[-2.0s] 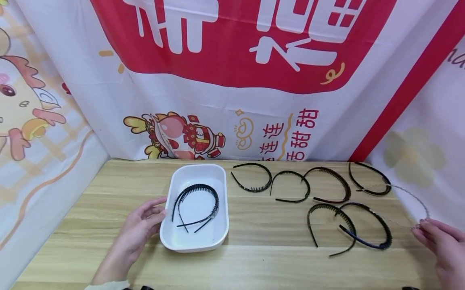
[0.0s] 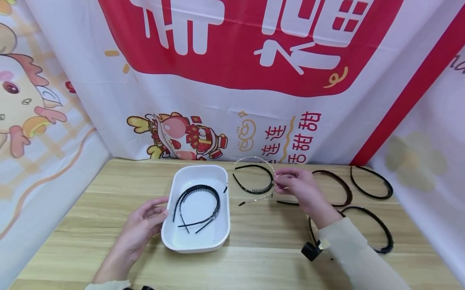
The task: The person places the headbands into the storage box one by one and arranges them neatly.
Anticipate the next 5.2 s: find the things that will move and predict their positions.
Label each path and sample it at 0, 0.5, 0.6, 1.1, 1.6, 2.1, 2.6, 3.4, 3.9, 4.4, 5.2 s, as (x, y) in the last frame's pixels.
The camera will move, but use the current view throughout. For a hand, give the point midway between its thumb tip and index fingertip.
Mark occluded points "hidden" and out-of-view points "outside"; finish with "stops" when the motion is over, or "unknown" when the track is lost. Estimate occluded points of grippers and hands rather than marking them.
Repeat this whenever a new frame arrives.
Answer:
thin silver beaded headband: (253, 180) (223, 185) (217, 190) (204, 199) (199, 202) (198, 203) stops
right hand: (271, 175) (241, 175) (235, 176) (218, 180) (211, 181) (209, 182) (209, 182) (212, 185) (212, 186) (213, 187) (213, 179)

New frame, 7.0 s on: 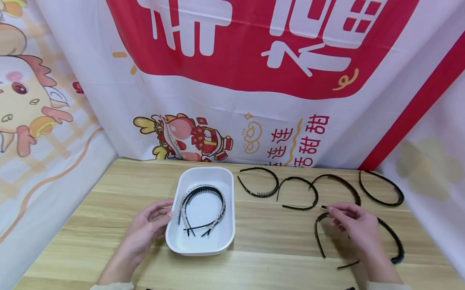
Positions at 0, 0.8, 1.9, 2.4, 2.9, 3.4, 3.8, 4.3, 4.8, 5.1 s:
dark navy headband: (386, 237) (386, 237) (386, 237) (376, 240) (376, 240) (376, 239) (376, 239) (378, 237) (378, 235) (378, 233)
right hand: (322, 206) (348, 216) (383, 229) (392, 249) (388, 251) (388, 255) (393, 257) (395, 253) (396, 251) (395, 244)

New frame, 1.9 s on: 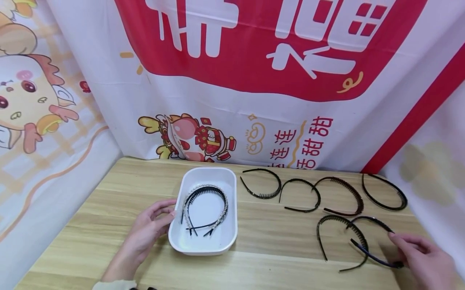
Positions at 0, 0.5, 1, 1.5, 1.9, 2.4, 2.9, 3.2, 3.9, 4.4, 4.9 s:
dark navy headband: (378, 241) (379, 243) (379, 243) (379, 242) (379, 242) (381, 240) (381, 238) (381, 236) (361, 218) (340, 211) (333, 209)
right hand: (385, 233) (394, 252) (391, 255) (390, 259) (395, 261) (398, 257) (399, 254) (398, 248) (377, 222) (358, 214) (349, 212)

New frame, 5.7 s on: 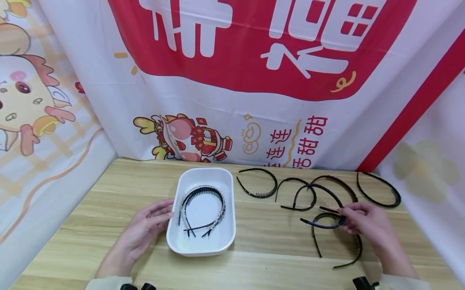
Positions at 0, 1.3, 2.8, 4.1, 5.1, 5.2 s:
dark navy headband: (319, 205) (297, 199) (235, 195) (206, 203) (203, 206) (203, 206)
right hand: (336, 209) (314, 199) (250, 183) (213, 181) (206, 183) (207, 184)

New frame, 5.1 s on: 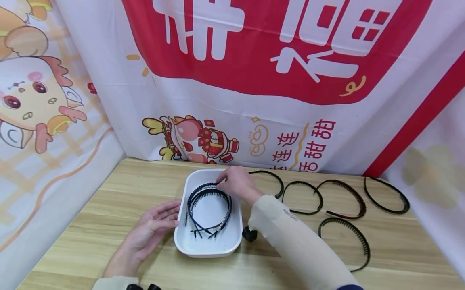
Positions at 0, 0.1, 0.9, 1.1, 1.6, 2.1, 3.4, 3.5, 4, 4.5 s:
right hand: (214, 184) (214, 185) (214, 186) (214, 185) (215, 179) (229, 179) (294, 195) (299, 197) (330, 212) (356, 224)

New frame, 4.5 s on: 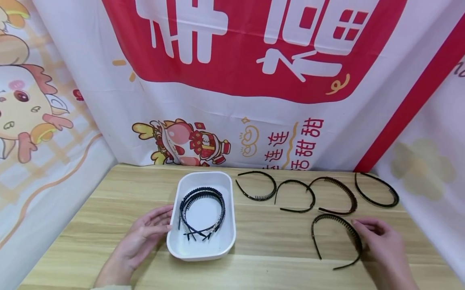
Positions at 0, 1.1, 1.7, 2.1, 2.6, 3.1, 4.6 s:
right hand: (347, 220) (350, 228) stops

